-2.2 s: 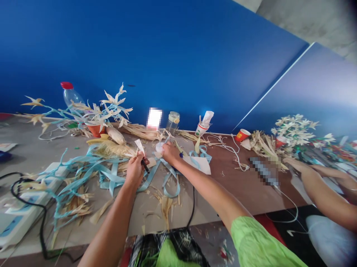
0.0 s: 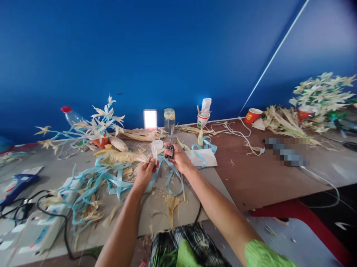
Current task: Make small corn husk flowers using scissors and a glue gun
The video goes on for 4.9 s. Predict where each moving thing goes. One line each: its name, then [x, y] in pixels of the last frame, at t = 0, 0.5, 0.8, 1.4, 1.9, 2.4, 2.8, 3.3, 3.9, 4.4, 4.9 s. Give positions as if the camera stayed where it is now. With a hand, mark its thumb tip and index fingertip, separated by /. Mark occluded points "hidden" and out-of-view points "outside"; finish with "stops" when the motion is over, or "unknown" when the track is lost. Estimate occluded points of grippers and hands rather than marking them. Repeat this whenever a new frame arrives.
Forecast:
black-handled scissors: [171, 147] [172, 146] [172, 147] [173, 145] [168, 150] [165, 153] [166, 153] [173, 149] [167, 153] [166, 154] [158, 163]
pale corn husk piece: [152, 155] [152, 159] [154, 158] [153, 158] [153, 159] [151, 158] [152, 159] [155, 156] [149, 157] [151, 158] [142, 158]
left hand: [157, 159]/[157, 166] [160, 160]/[157, 169] [159, 160]/[161, 162] [160, 160]/[157, 166] [161, 161]/[158, 165] [158, 159]/[155, 163] [160, 161]/[157, 165] [159, 160]/[160, 161] [152, 157]/[148, 160] [156, 157]/[151, 164] [144, 155]/[141, 161]
right hand: [165, 150]/[165, 145] [165, 151]/[168, 145] [165, 151]/[168, 146] [168, 149]/[169, 143] [162, 155]/[163, 148] [160, 158]/[160, 150] [161, 158]/[161, 149] [169, 149]/[172, 143] [161, 157]/[164, 150] [161, 157]/[163, 150] [156, 168]/[154, 161]

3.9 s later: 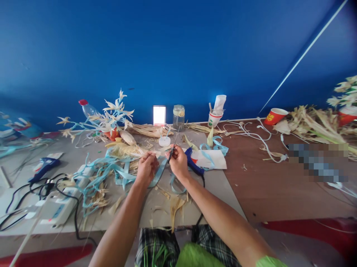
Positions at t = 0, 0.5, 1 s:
black-handled scissors: [172, 150] [172, 151] [163, 159]
pale corn husk piece: [155, 153] [156, 153] [147, 153]
left hand: [157, 153]/[153, 156] [161, 153]/[155, 160] [150, 150]/[146, 156]
right hand: [166, 153]/[169, 146] [166, 154]/[169, 147] [160, 165]/[159, 157]

